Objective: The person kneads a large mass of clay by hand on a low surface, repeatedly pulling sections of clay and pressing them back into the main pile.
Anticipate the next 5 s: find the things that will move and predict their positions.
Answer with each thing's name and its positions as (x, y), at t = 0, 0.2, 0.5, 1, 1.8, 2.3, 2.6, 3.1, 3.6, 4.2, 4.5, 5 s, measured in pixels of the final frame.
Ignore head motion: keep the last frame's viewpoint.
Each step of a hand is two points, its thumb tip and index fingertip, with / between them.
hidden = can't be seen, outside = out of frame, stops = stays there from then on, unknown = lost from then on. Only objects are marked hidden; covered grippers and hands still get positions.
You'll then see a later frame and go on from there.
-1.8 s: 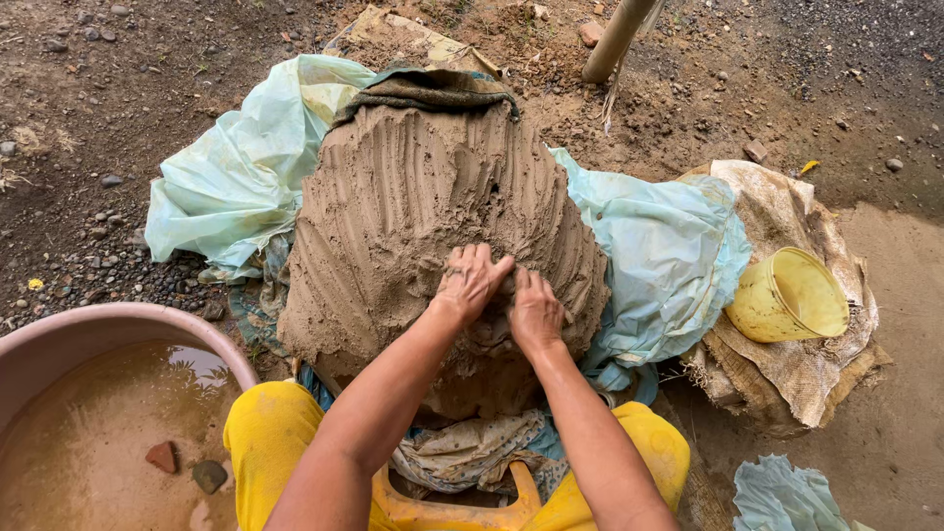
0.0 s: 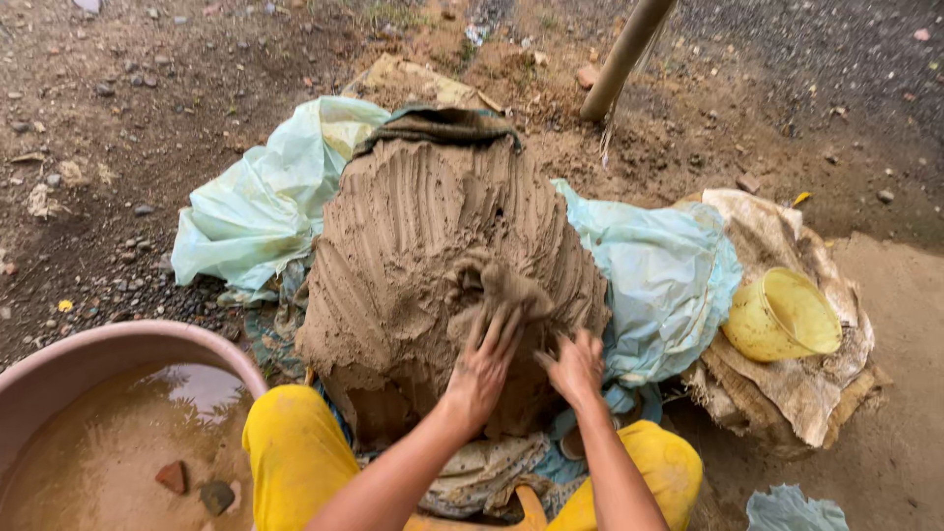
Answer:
small lump of brown clay: (501, 299) (495, 292) (501, 307) (498, 278) (498, 311) (510, 245) (499, 329) (508, 288) (509, 269) (506, 285) (514, 251) (498, 310)
left hand: (499, 360)/(518, 317) (521, 350)/(527, 316) (504, 345)/(474, 276) (458, 274)/(470, 243) (467, 320)/(484, 283) (483, 250)/(481, 231) (491, 372)/(473, 286) (474, 276)/(489, 255) (493, 293)/(486, 243) (472, 270)/(489, 253) (477, 246)/(486, 234) (487, 345)/(491, 293)
right hand: (536, 345)/(550, 322) (563, 311)/(576, 294) (490, 350)/(532, 280) (536, 277)/(534, 269) (507, 341)/(533, 295) (543, 262)/(538, 245) (503, 362)/(542, 311) (518, 319)/(542, 275) (519, 303)/(544, 263) (529, 307)/(539, 277) (545, 268)/(545, 244) (501, 350)/(526, 307)

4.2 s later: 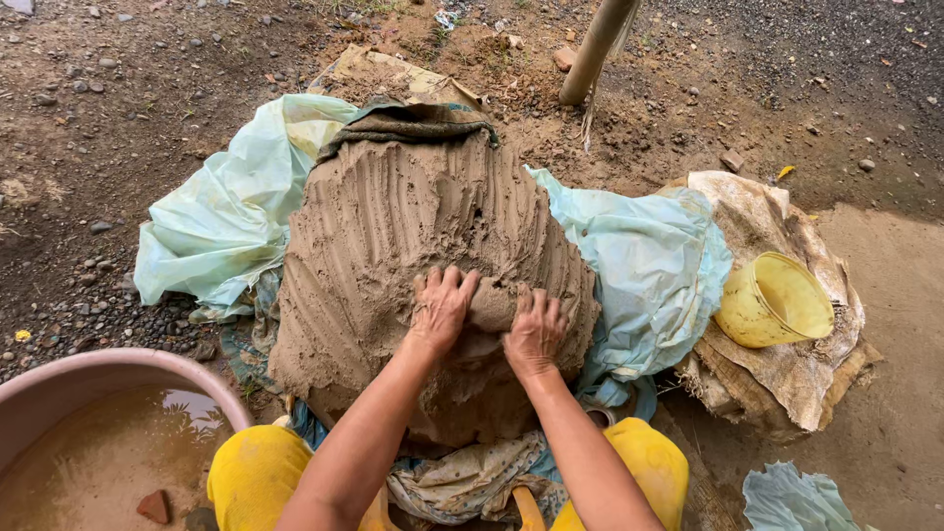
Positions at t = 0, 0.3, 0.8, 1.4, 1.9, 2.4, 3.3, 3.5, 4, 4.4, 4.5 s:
small lump of brown clay: (493, 307) (499, 268) (486, 340) (501, 272) (484, 335) (489, 333) (496, 332) (497, 333) (496, 326) (496, 307) (495, 316)
left hand: (456, 294)/(473, 274) (460, 267)/(468, 254) (476, 378)/(476, 323) (465, 263)/(480, 248) (457, 356)/(465, 320) (468, 353)/(455, 305) (472, 339)/(461, 290) (475, 341)/(459, 291) (445, 351)/(463, 294) (452, 309)/(459, 280) (447, 311)/(458, 286)
right hand: (519, 326)/(527, 295) (533, 283)/(532, 258) (491, 380)/(515, 335) (532, 295)/(533, 263) (531, 364)/(562, 333) (516, 361)/(538, 331) (501, 446)/(503, 430) (538, 501)/(520, 495) (541, 368)/(536, 315) (544, 345)/(542, 311) (544, 361)/(539, 327)

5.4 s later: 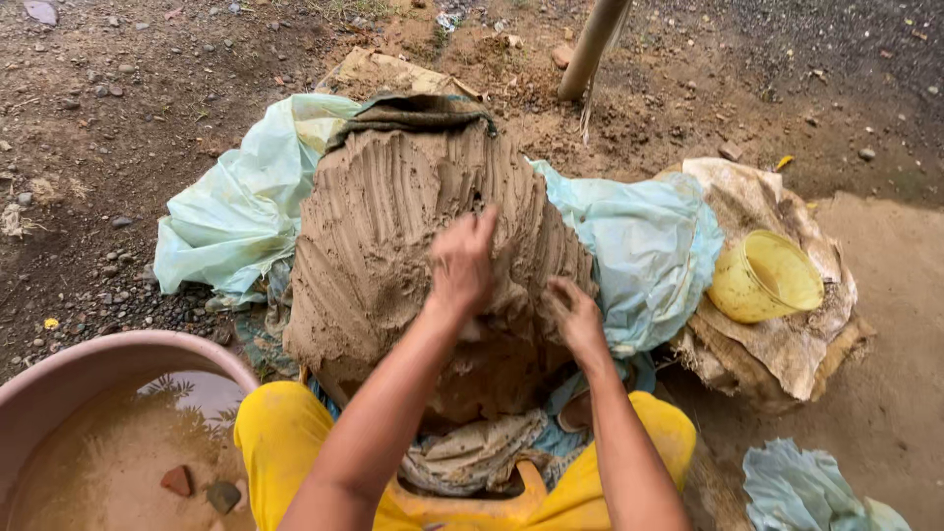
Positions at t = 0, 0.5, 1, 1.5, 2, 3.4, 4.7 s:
small lump of brown clay: (499, 288) (477, 307) (495, 235) (478, 314) (492, 269) stops
left hand: (496, 247)/(483, 213) (475, 337)/(452, 275) (445, 236)/(456, 223) (459, 337)/(453, 278) (452, 252)/(466, 241) (459, 255)/(469, 254) (472, 273)/(472, 248)
right hand: (549, 297)/(550, 275) (485, 341)/(523, 289) (529, 266)/(535, 234) (495, 344)/(512, 292) (521, 285)/(513, 259) (517, 289)/(519, 260) (517, 286)/(520, 252)

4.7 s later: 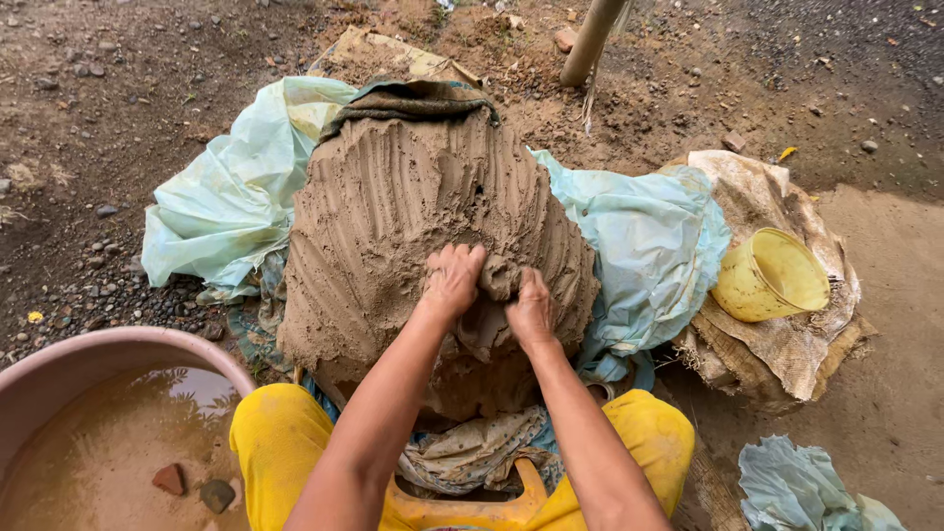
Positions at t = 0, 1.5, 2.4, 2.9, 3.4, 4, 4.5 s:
small lump of brown clay: (497, 282) (500, 296) (481, 277) (482, 277) (485, 314) (489, 251) (484, 318)
left hand: (474, 287)/(475, 262) (460, 266)/(469, 254) (502, 345)/(521, 294) (493, 243)/(463, 208) (491, 360)/(461, 283) (448, 242)/(451, 240) (479, 353)/(464, 298)
right hand: (520, 301)/(523, 266) (528, 319)/(545, 293) (515, 366)/(521, 344) (500, 281)/(509, 260) (494, 350)/(508, 287) (526, 268)/(521, 243) (498, 348)/(515, 296)

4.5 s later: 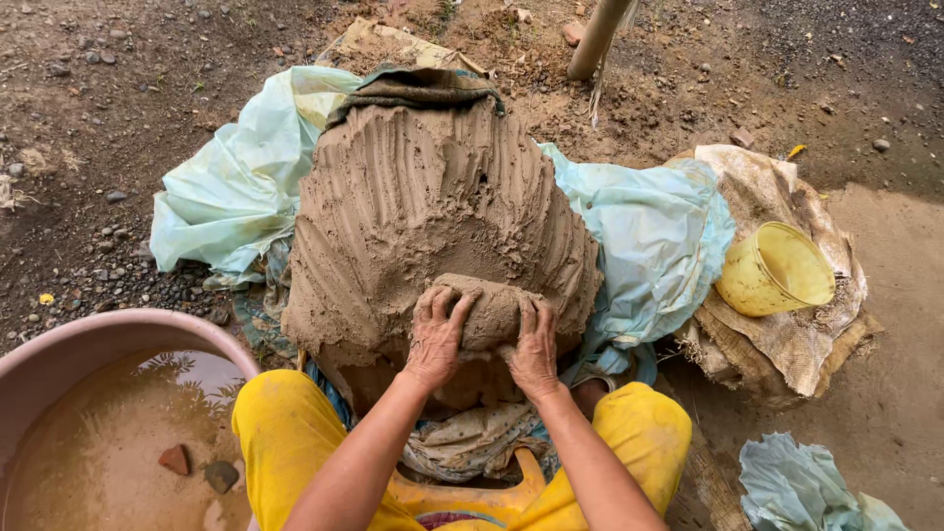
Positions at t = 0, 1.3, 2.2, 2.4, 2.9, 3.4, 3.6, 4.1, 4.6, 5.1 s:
small lump of brown clay: (488, 313) (492, 294) (485, 310) (490, 295) (507, 243) (484, 310) (496, 281) (505, 260) (493, 297) (505, 263)
left hand: (483, 348)/(469, 291) (467, 296)/(478, 268) (478, 347)/(458, 281) (464, 299)/(473, 262) (471, 242)/(477, 226) (473, 340)/(472, 289) (468, 283)/(480, 256) (477, 277)/(483, 242) (481, 309)/(488, 272) (469, 242)/(480, 236)
right hand: (502, 343)/(520, 291) (506, 326)/(528, 282) (500, 348)/(527, 300) (506, 320)/(529, 277) (529, 271)/(540, 238) (490, 346)/(524, 302) (518, 307)/(532, 268) (523, 289)/(539, 252) (506, 330)/(524, 293) (533, 279)/(535, 252)

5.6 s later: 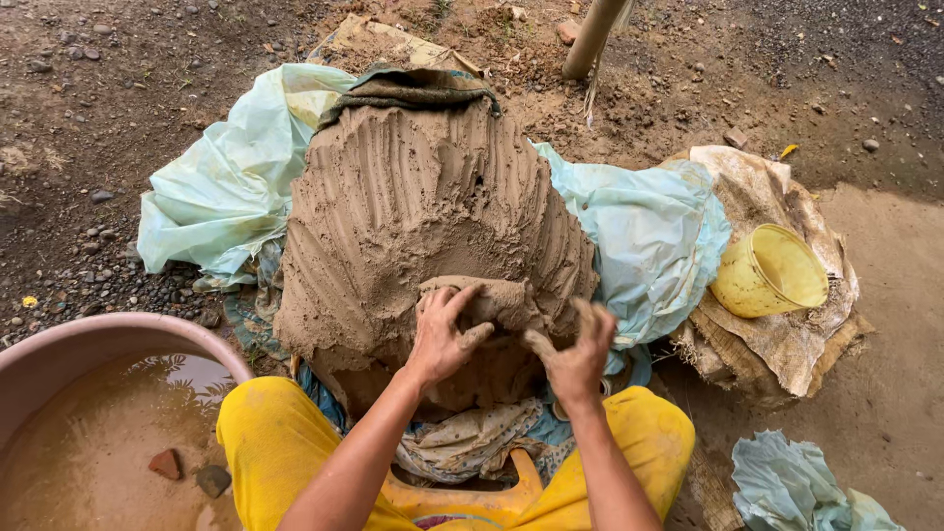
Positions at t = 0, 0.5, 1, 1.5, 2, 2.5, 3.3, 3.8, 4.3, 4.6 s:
small lump of brown clay: (490, 304) (475, 298) (487, 291) (491, 281) stops
left hand: (490, 330)/(474, 285) (470, 305)/(434, 240) (505, 339)/(463, 282) (480, 266)/(458, 251) (497, 345)/(466, 276) (452, 273)/(454, 251) (475, 303)/(462, 265) (463, 341)/(460, 271) (456, 281)/(456, 244) (457, 282)/(458, 246)
right hand: (529, 333)/(567, 295) (517, 284)/(522, 255) (523, 270)/(515, 245) (519, 287)/(537, 243) (547, 297)/(557, 271) (504, 316)/(550, 282) (540, 301)/(566, 277) (540, 303)/(561, 280) (512, 309)/(577, 274) (478, 322)/(549, 278)

